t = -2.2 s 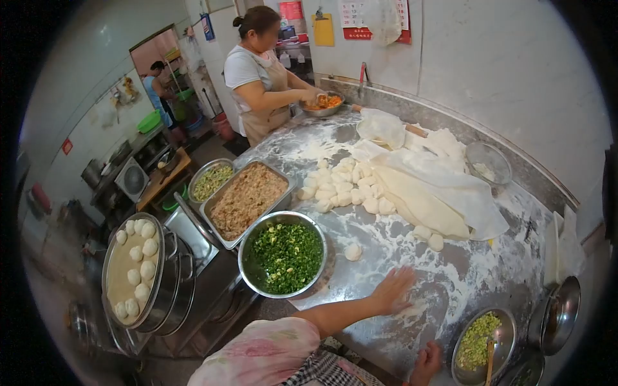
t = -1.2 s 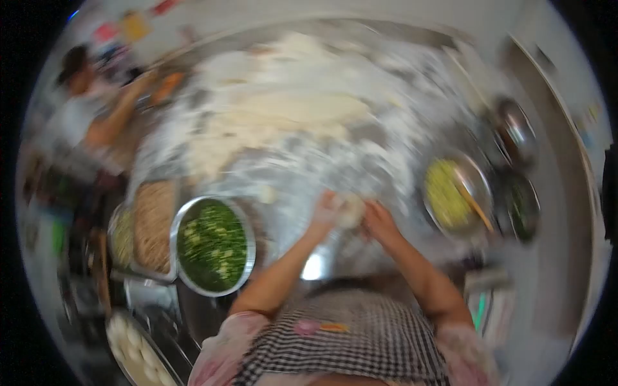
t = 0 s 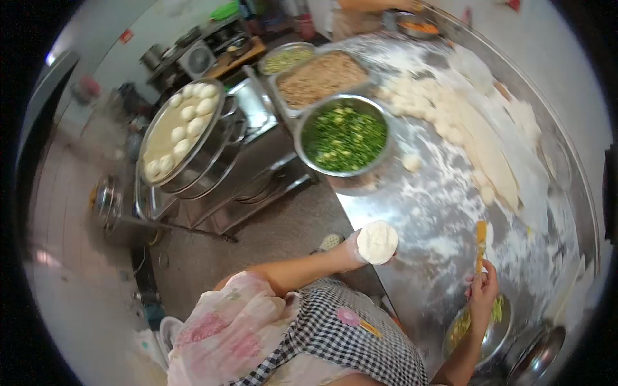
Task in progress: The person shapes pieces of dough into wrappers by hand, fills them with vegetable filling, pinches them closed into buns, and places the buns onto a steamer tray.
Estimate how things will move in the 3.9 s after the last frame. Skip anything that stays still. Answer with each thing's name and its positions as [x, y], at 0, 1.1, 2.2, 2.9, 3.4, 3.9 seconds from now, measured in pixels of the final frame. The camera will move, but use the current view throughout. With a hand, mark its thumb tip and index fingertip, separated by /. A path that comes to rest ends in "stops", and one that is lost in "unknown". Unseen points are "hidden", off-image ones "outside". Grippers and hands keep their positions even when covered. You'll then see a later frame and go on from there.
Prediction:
wooden filling spatula: [480, 249] [326, 118] [337, 125] [358, 137] [328, 113] [356, 86]
piece of white bun dough: [377, 242] [309, 116] [340, 130] [353, 139] [335, 118] [329, 106]
left hand: [387, 259]/[395, 235] [318, 119]/[318, 109] [343, 134]/[338, 125] [348, 149]/[347, 136] [340, 123]/[337, 110] [332, 114]/[342, 99]
right hand: [478, 277]/[482, 264] [334, 144]/[334, 138] [349, 142]/[344, 132] [373, 150]/[366, 147] [348, 131]/[343, 119] [338, 112]/[349, 110]

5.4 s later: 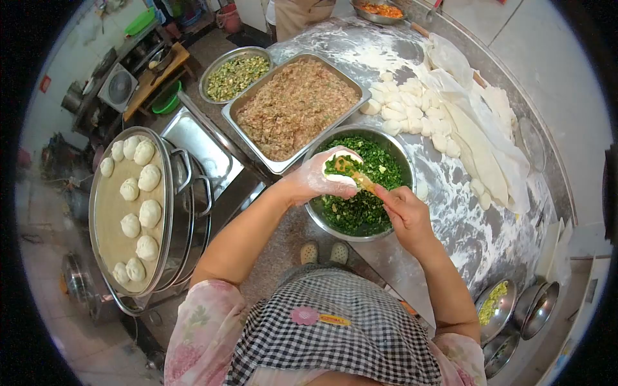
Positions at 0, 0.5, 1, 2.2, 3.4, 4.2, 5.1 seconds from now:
wooden filling spatula: [364, 181] [365, 178] hidden [383, 188] stops
piece of white bun dough: [342, 168] [320, 166] [346, 182] [354, 187] [354, 210] [107, 240] hidden
left hand: [354, 193]/[360, 162] [337, 178]/[338, 160] [359, 196]/[359, 170] [368, 199]/[366, 187] [366, 207]/[369, 201] [100, 237]/[105, 231] [150, 205]/[155, 186]
right hand: [391, 206]/[379, 187] [397, 200]/[384, 181] [367, 192]/[366, 179] [369, 215]/[359, 199] [402, 194]/[393, 186] [237, 237]/[235, 235] [326, 258]/[323, 235]

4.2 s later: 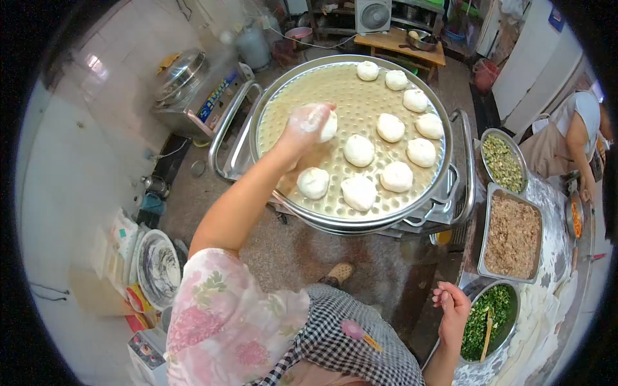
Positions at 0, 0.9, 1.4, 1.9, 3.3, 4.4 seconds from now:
piece of white bun dough: [502, 383] [502, 383] outside outside outside hidden
left hand: [328, 117]/[331, 116] [467, 221]/[478, 213] outside outside [485, 370]/[495, 364] outside/[498, 384]
right hand: [445, 292]/[441, 286] [452, 350]/[469, 340] outside outside outside outside

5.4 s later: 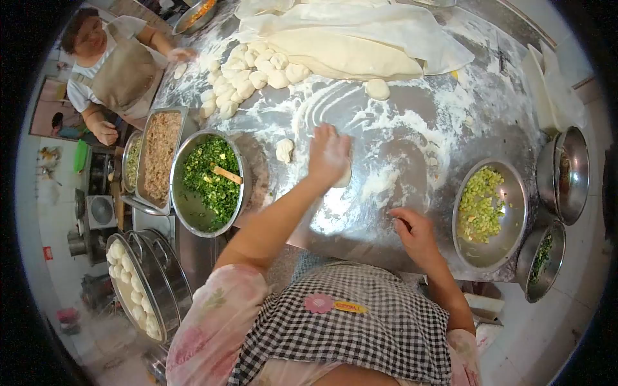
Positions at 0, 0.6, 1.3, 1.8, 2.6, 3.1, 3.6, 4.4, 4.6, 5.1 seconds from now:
wooden filling spatula: [228, 175] [228, 175] [228, 175] [228, 175] [209, 181] [204, 207] [227, 174] [204, 187] [208, 174] [206, 189]
piece of white bun dough: [342, 176] [347, 167] [352, 178] [337, 234] [171, 211] [172, 189] [204, 177] [207, 179] [208, 180] [211, 185]
left hand: [351, 149]/[333, 129] [355, 143]/[348, 123] [353, 180]/[348, 166] [345, 230]/[352, 219] [176, 206]/[171, 199] [176, 190]/[172, 184] [211, 180]/[207, 180] [212, 182]/[197, 171] [213, 183]/[198, 170] [216, 188]/[202, 173]
right hand: [400, 222]/[395, 212] [408, 223]/[407, 219] [381, 180]/[378, 171] [349, 205]/[346, 198] [219, 192]/[211, 183] [208, 215]/[204, 202] [226, 188]/[229, 186] [210, 195]/[204, 188] [214, 188]/[206, 182] [214, 200]/[207, 191]

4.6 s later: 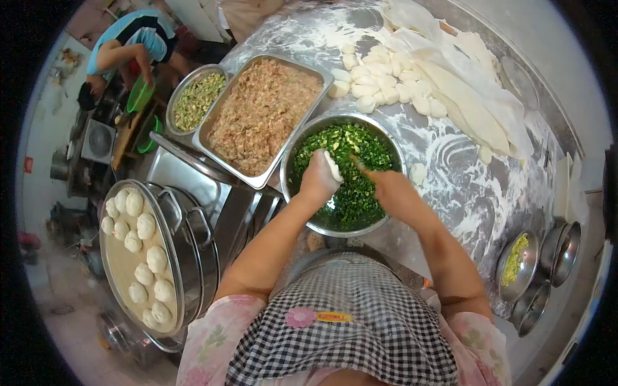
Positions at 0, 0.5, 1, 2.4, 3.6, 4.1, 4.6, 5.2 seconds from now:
wooden filling spatula: [361, 167] [347, 181] [342, 181] [339, 180] [381, 184] stops
piece of white bun dough: [332, 168] [333, 175] [326, 164] [295, 178] [269, 200] [281, 210] [253, 257] [122, 329]
left hand: [339, 174]/[324, 153] [340, 181]/[327, 157] [334, 172]/[321, 149] [320, 199]/[322, 165] [298, 215]/[292, 164] [308, 219]/[302, 184] [263, 218]/[275, 227] [118, 322]/[122, 315]
right hand: [379, 188]/[364, 176] [369, 200]/[357, 186] [361, 199]/[348, 184] [372, 199]/[351, 183] [292, 208]/[284, 196] [302, 206]/[289, 198] [320, 196]/[310, 193] [233, 289]/[232, 287]

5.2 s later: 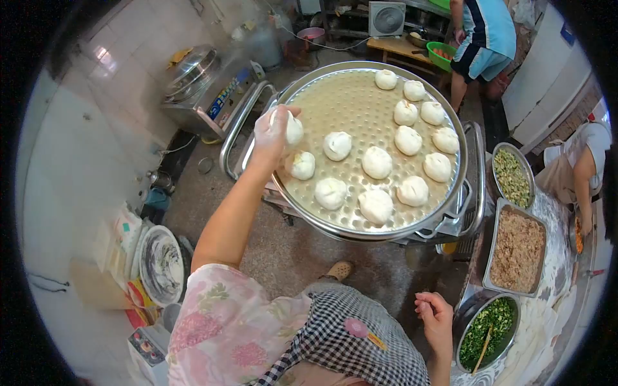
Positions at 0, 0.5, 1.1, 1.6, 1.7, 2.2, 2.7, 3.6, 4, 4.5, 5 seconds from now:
wooden filling spatula: [483, 350] [483, 350] [483, 350] [483, 350] [483, 350] [483, 350] [483, 350] [483, 350] [483, 350] [490, 342] [490, 336]
piece of white bun dough: hidden hidden [519, 374] [513, 359] [512, 356] outside outside outside outside [481, 350] [505, 311]
left hand: [289, 112]/[298, 118] [283, 130]/[277, 128] [489, 274]/[499, 260] [502, 367]/[509, 361] [507, 361]/[513, 355] outside outside outside outside [473, 357]/[488, 345] [499, 319]/[508, 311]
right hand: [423, 303]/[419, 298] [393, 287]/[392, 281] outside/[432, 381] outside outside outside outside outside outside [481, 360]/[486, 354] [478, 355]/[487, 345]

